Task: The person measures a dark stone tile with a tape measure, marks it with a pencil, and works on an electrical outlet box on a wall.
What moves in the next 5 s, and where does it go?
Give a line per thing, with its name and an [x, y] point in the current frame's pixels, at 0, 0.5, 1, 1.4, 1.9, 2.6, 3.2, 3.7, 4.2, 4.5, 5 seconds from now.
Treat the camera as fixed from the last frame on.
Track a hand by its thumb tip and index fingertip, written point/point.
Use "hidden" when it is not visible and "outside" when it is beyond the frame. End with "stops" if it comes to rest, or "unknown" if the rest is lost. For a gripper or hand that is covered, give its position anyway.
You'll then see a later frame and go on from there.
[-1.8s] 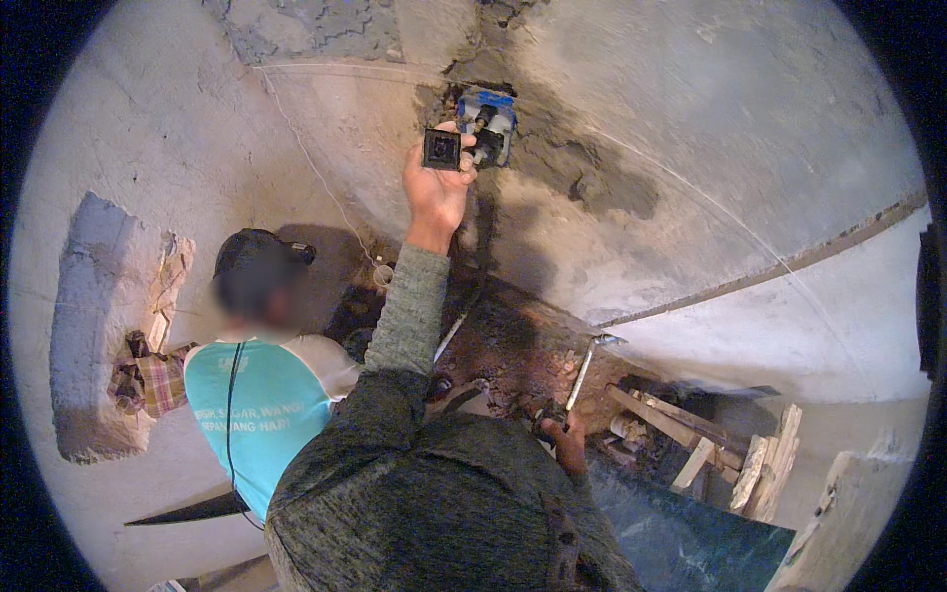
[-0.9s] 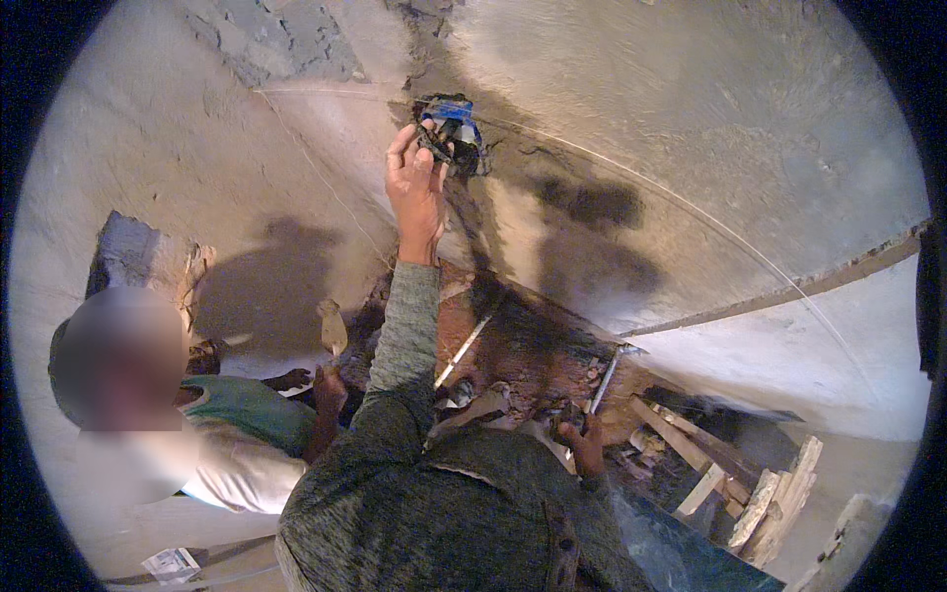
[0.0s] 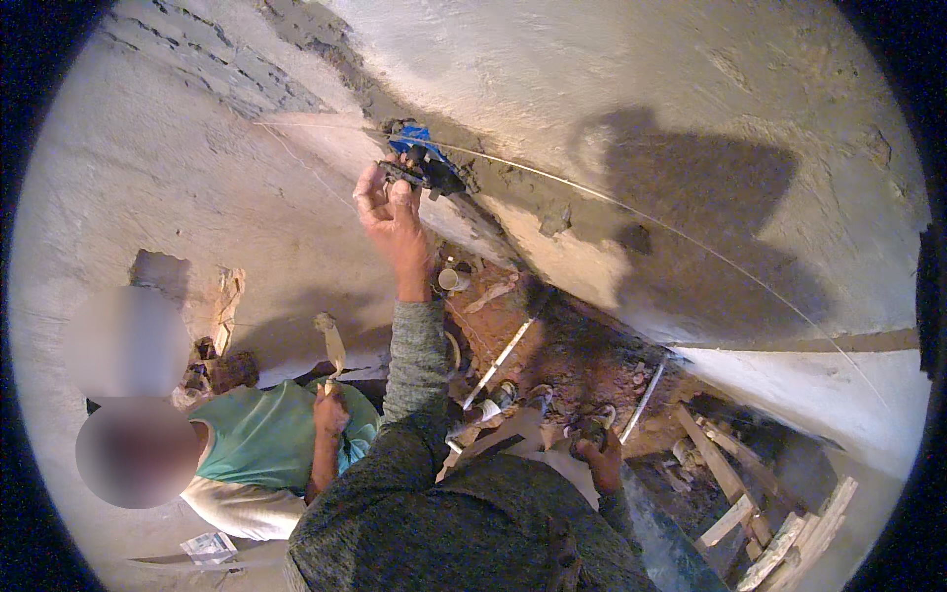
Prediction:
tape measure: [589, 434] [596, 428] [601, 423] [604, 423] [603, 422] [609, 421] stops
left hand: [402, 181]/[375, 164] [392, 185]/[373, 165] [388, 196]/[373, 166] [385, 195]/[373, 165] [384, 187]/[373, 174] [396, 183]/[380, 176] [385, 195]/[378, 181] stops
right hand: [577, 446]/[586, 425] [586, 437]/[591, 419] [596, 433]/[599, 420] [597, 430]/[602, 417] [598, 427]/[598, 416] [604, 426]/[606, 411] stops

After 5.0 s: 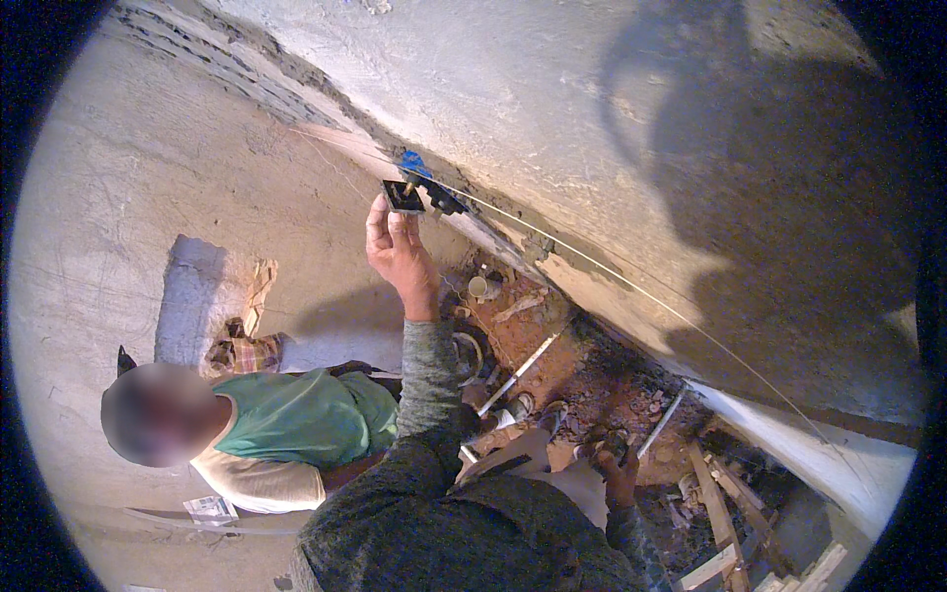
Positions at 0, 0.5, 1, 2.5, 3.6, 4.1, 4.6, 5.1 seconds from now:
tape measure: [611, 447] [615, 447] [613, 445] [598, 414] [340, 259] [213, 188] [221, 110] [229, 88]
black marker with white end: hidden hidden hidden [612, 407] [456, 237] [474, 216] [464, 212] [455, 214]
left hand: [395, 211]/[386, 195] [399, 208]/[386, 193] [408, 202]/[389, 195] [414, 205]/[392, 191] [355, 272]/[355, 239] [233, 172]/[219, 155] [240, 113]/[236, 84] [241, 101]/[242, 69]
right hand: [601, 456]/[610, 441] [602, 456]/[612, 441] [603, 452]/[614, 432] [576, 419]/[601, 395] [420, 260]/[418, 259] [438, 213]/[436, 204] [435, 197]/[439, 184] [432, 200]/[437, 190]

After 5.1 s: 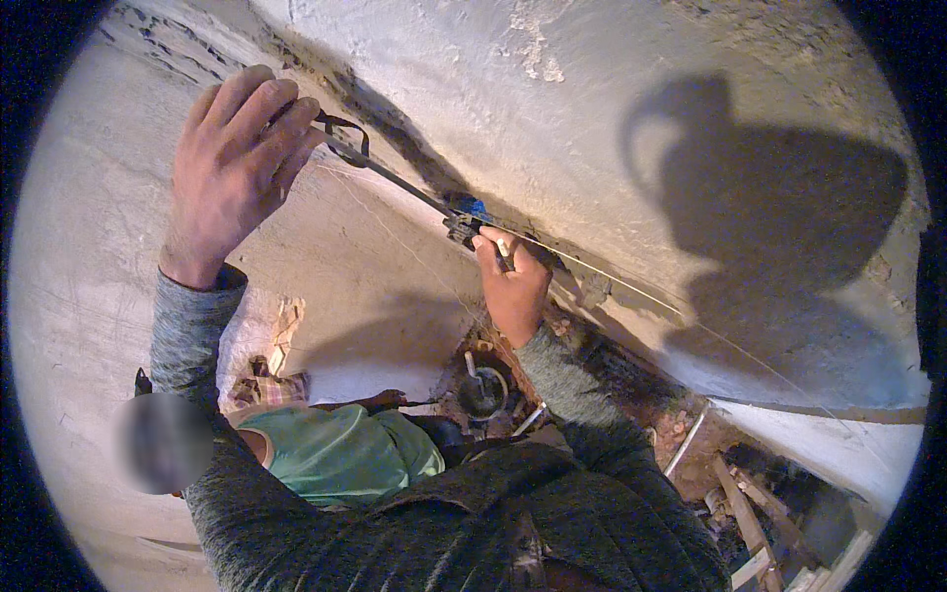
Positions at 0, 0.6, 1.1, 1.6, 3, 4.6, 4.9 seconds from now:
tape measure: [284, 121] [307, 99] [316, 81] [375, 100] [435, 141] [270, 147] [261, 220]
black marker with white end: [505, 256] [500, 258] [503, 257] [513, 244] [530, 223] [516, 232] [523, 233]
left hand: [306, 137]/[312, 103] [323, 125]/[329, 93] [328, 124]/[341, 87] [354, 92]/[348, 84] [352, 50]/[347, 41] [281, 136]/[273, 125] [277, 207]/[273, 195]
right hand: [482, 243]/[487, 233] [477, 244]/[484, 237] [481, 244]/[486, 234] [486, 233]/[493, 226] [500, 220]/[509, 212] [494, 232]/[508, 224] [502, 233]/[515, 230]

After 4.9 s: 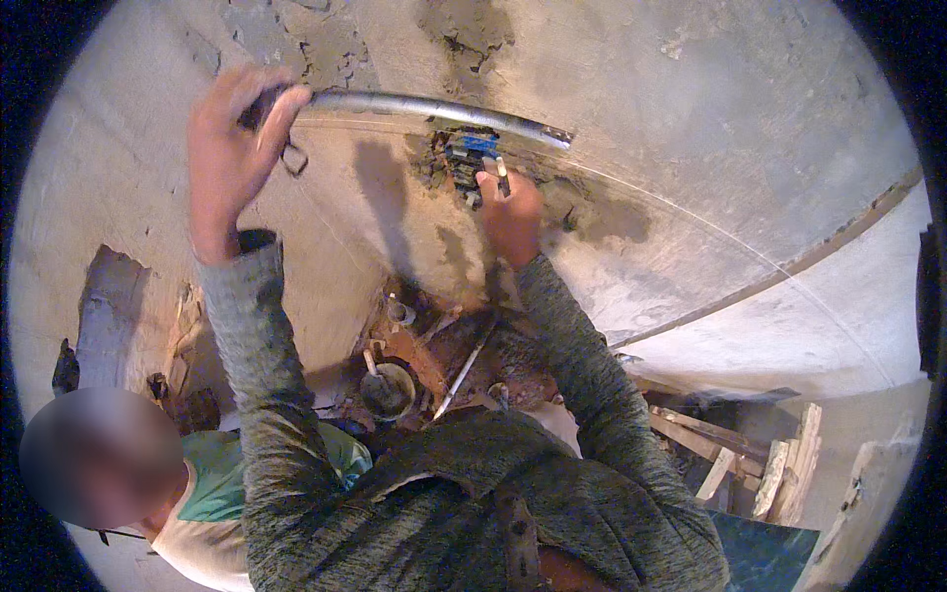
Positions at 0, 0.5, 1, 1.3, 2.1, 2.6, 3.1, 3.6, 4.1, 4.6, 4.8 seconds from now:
black square cover plate: [465, 169] [465, 169] [465, 169] [465, 169] [454, 178] [556, 290] [761, 431] [790, 475] [782, 490] [780, 481] hidden
tape measure: [266, 107] [377, 281] [455, 292] [510, 321] [579, 416] [620, 434] [671, 516] [665, 547] [671, 538] [694, 559] [705, 566]
black marker with white end: [503, 178] [504, 176] [522, 202] [529, 293] [605, 397] [646, 415] [688, 512] [680, 553] [676, 552] [698, 573] [709, 579]
left hand: [302, 90]/[291, 80] [381, 256]/[390, 255] [448, 272]/[461, 271] [519, 310]/[523, 294] [482, 176]/[444, 152] [569, 294]/[554, 257] [752, 447]/[768, 416] [779, 484]/[798, 470] [776, 493]/[784, 485] [787, 484]/[794, 478] [828, 486]/[833, 475]
right hand: [485, 176]/[491, 176] [490, 172]/[496, 165] [488, 203]/[493, 194] [510, 291]/[511, 288] [591, 387]/[587, 386] [641, 408]/[638, 403] [691, 505]/[683, 502] [688, 545]/[681, 541] [688, 545]/[674, 543] [710, 566]/[701, 563] [721, 572]/[713, 571]

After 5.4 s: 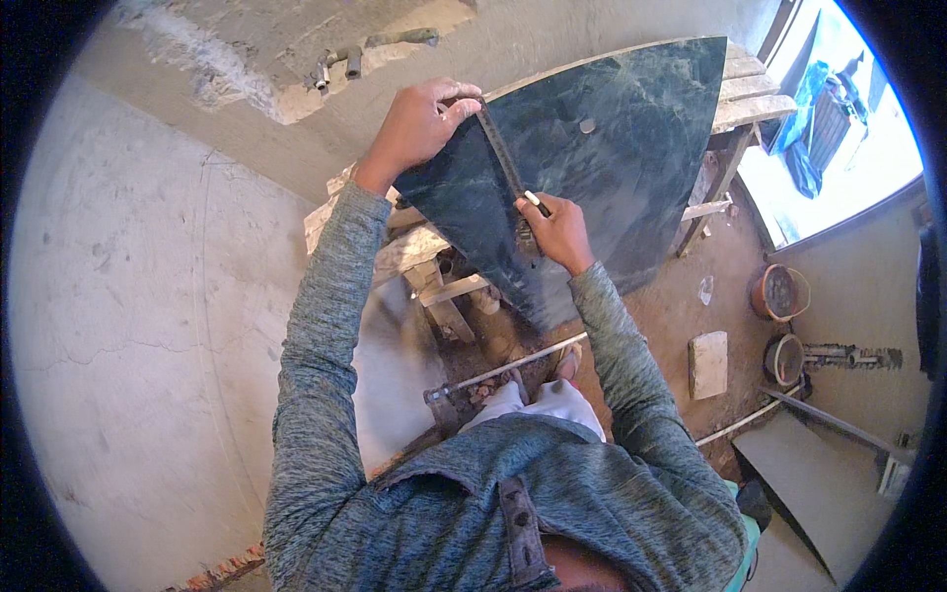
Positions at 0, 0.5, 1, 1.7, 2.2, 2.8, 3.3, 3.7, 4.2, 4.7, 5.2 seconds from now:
tape measure: [528, 240] [532, 235] [529, 224] [521, 219] [520, 218] [525, 216] [518, 214] [540, 230] [537, 224] stops
black marker with white end: [539, 204] [543, 203] [549, 193] [546, 195] [551, 198] [600, 212] [554, 195] [533, 181] [526, 177] stops
right hand: [522, 203]/[528, 203] [526, 201]/[533, 199] [528, 192]/[535, 192] [521, 196]/[536, 189] [525, 193]/[538, 188] [610, 186]/[583, 179] [538, 171]/[531, 167] [501, 154]/[511, 148] stops

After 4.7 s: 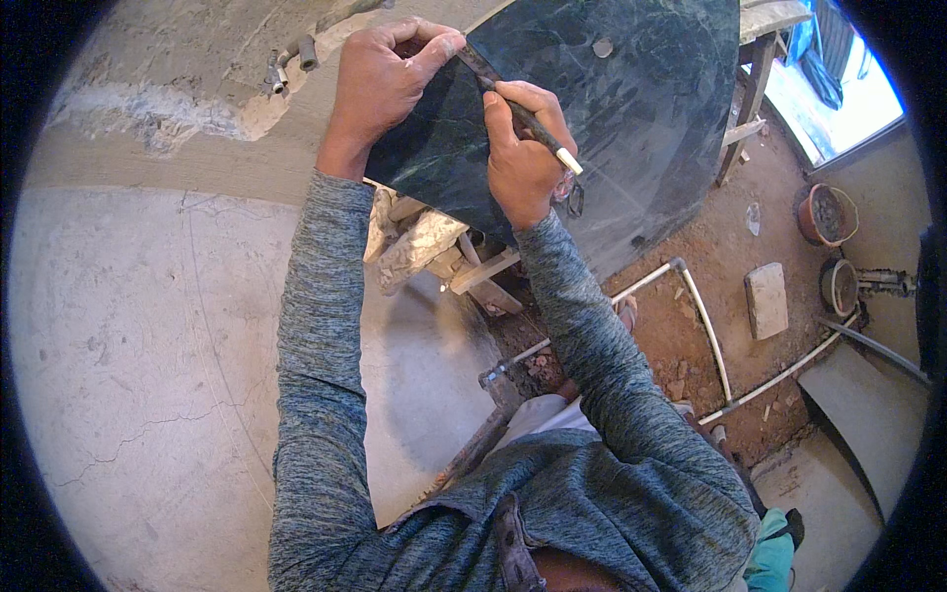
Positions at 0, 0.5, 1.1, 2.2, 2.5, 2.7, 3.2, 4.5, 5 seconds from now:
tape measure: [564, 186] [566, 186] [563, 186] [561, 181] [562, 176] [573, 191] [555, 169] [828, 178] outside
black marker with white end: [536, 129] [536, 128] [530, 129] [519, 134] [514, 136] [546, 148] [562, 185] [858, 244] [878, 158]
left hand: [454, 42]/[450, 41] [454, 42]/[450, 40] [455, 43]/[451, 41] [454, 44]/[451, 43] [453, 43]/[449, 42] [456, 43]/[451, 43] [452, 45]/[448, 43] [838, 202]/[834, 159] [735, 8]/outside
right hand: [490, 100]/[501, 92] [491, 99]/[501, 92] [486, 103]/[495, 97] [477, 111]/[482, 103] [468, 114]/[475, 107] [498, 121]/[505, 113] [521, 175]/[575, 135] [853, 226]/[851, 217] [871, 145]/[870, 144]

